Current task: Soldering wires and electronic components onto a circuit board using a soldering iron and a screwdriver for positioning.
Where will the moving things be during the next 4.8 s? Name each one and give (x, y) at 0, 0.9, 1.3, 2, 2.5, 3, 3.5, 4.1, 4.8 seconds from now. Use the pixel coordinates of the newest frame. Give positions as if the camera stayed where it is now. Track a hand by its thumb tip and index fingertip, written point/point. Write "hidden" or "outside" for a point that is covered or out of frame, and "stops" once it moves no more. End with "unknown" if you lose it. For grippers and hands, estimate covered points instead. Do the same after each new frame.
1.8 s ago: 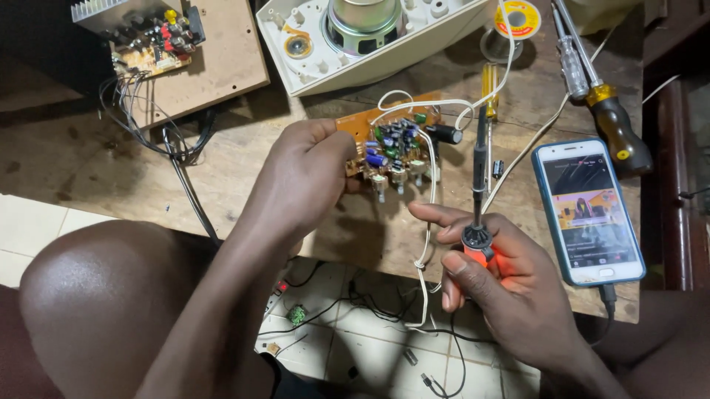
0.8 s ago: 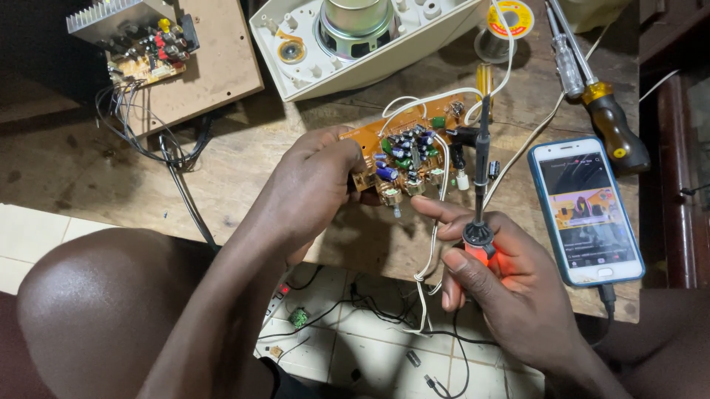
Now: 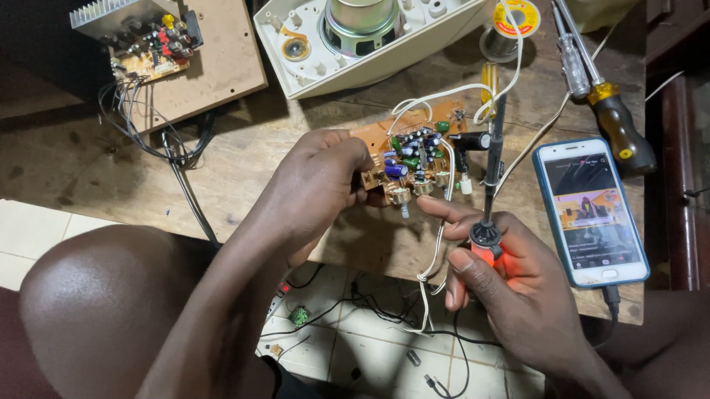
orange and green circuit board with white wires: (410, 151) (410, 150) (405, 148) (388, 141) (384, 136) (384, 131) (376, 106) (383, 109) (401, 147)
soldering iron with glowing red handle: (486, 226) (488, 224) (485, 225) (482, 216) (481, 212) (481, 211) (491, 212) (505, 214) (514, 214)
left hand: (366, 160)/(357, 170) (367, 161)/(353, 173) (358, 151)/(336, 170) (336, 143)/(321, 161) (327, 137)/(348, 140) (335, 133)/(362, 114) (322, 112)/(348, 85) (353, 117)/(374, 93) (349, 115)/(368, 109)
right hand: (458, 256)/(454, 247) (459, 255)/(454, 245) (456, 254)/(451, 242) (458, 244)/(451, 237) (460, 240)/(449, 233) (461, 241)/(449, 234) (464, 239)/(451, 228) (476, 236)/(473, 235) (481, 236)/(474, 231)

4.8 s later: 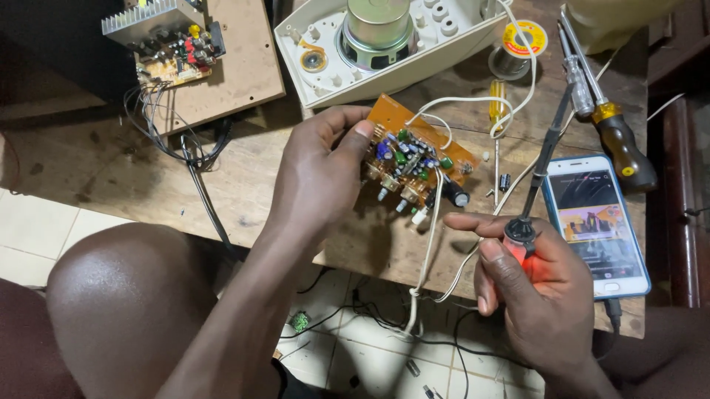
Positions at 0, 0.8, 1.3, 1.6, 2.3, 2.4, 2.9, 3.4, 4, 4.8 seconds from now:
orange and green circuit board with white wires: (415, 156) (422, 166) (422, 166) (421, 165) (423, 163) (424, 163) (421, 164) (418, 166) (411, 160) (397, 138)
left hand: (367, 125)/(384, 120) (382, 130)/(401, 127) (386, 132)/(402, 128) (381, 134)/(403, 123) (383, 132)/(408, 125) (386, 131)/(408, 125) (388, 104)/(395, 151) (398, 149)/(393, 137) (379, 136)/(389, 132) (359, 116)/(370, 106)

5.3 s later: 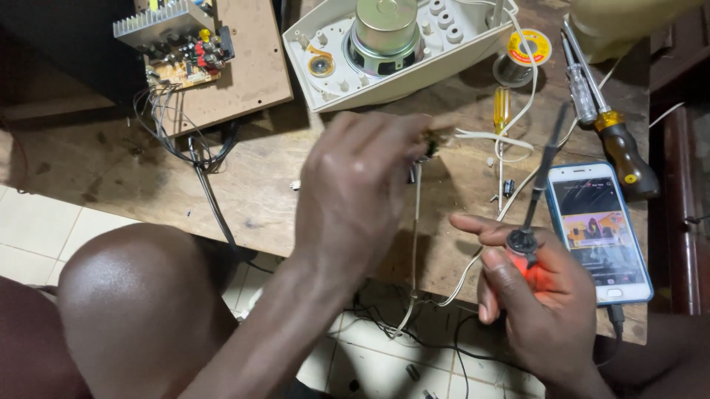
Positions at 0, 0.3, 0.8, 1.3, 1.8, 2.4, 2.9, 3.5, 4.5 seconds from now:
orange and green circuit board with white wires: (430, 139) (447, 152) (402, 141) (414, 144) (448, 169) (431, 206) (434, 213) (429, 220) (439, 205)
soldering iron with glowing red handle: (525, 233) (581, 229) (611, 216) (566, 225) (576, 228) (561, 231) (558, 230) (602, 236) (535, 229)
left hand: (409, 146)/(423, 119) (435, 165)/(447, 137) (410, 149)/(409, 126) (414, 161)/(414, 140) (443, 204)/(453, 185) (401, 250)/(434, 239) (425, 210)/(423, 208) (420, 222)/(410, 198) (457, 267)/(431, 199)
right hand: (492, 254)/(484, 244) (536, 240)/(520, 241) (561, 224)/(540, 239) (528, 242)/(522, 249) (537, 243)/(512, 245) (525, 248)/(518, 259) (530, 250)/(516, 249) (579, 262)/(556, 253) (489, 253)/(490, 250)

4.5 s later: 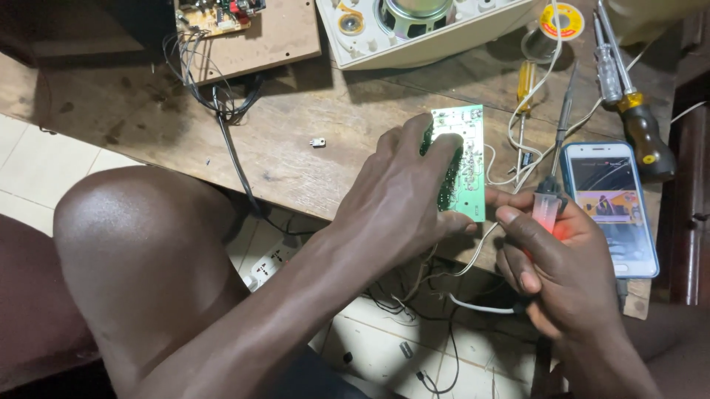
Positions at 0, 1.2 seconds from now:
soldering iron with glowing red handle: (550, 191) (534, 192)
left hand: (469, 225)/(450, 157) (435, 162)/(429, 138)

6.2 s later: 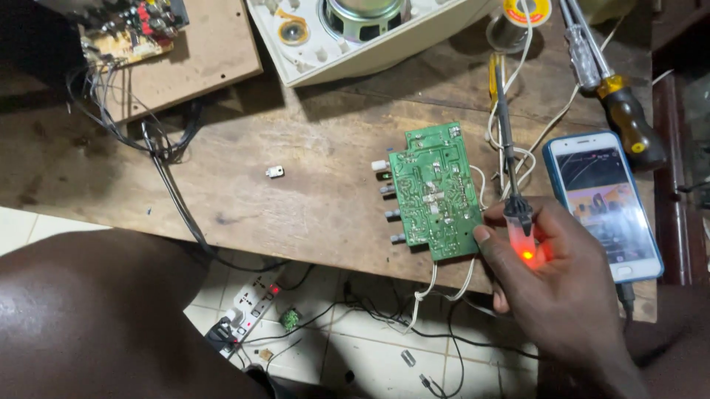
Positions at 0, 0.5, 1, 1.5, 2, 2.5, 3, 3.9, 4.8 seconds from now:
orange and green circuit board with white wires: (436, 192) (429, 188) (439, 194) (440, 196) (444, 181) (374, 126) (394, 133) (395, 137) (396, 139)
soldering iron with glowing red handle: (516, 204) (506, 198) (517, 205) (519, 206) (523, 205) (522, 239) (508, 243) stops
right hand: (482, 235)/(485, 223) (474, 229)/(479, 215) (486, 237)/(489, 220) (485, 238)/(486, 221) (479, 239)/(488, 219) (521, 273)/(518, 257) (512, 285)/(517, 243) (510, 283)/(522, 238) (506, 282)/(522, 242)

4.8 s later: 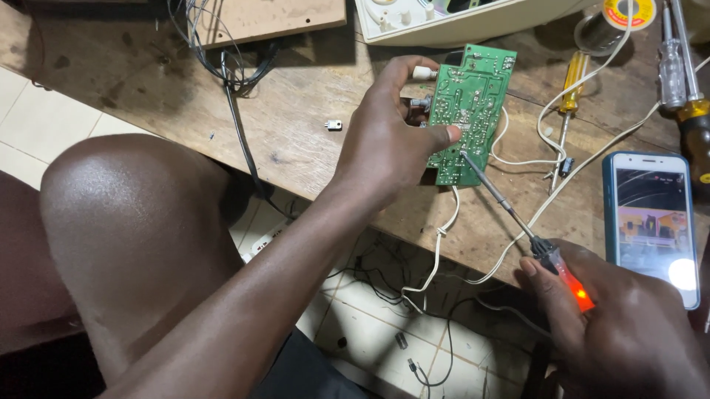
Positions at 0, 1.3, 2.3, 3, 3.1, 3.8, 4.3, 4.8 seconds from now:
right hand: (532, 280)/(556, 248) (535, 280)/(558, 244) (532, 284)/(555, 249) (531, 281)/(557, 247) (530, 280)/(556, 250) (540, 275)/(544, 269) (537, 274)/(537, 285) (538, 273)/(533, 273)

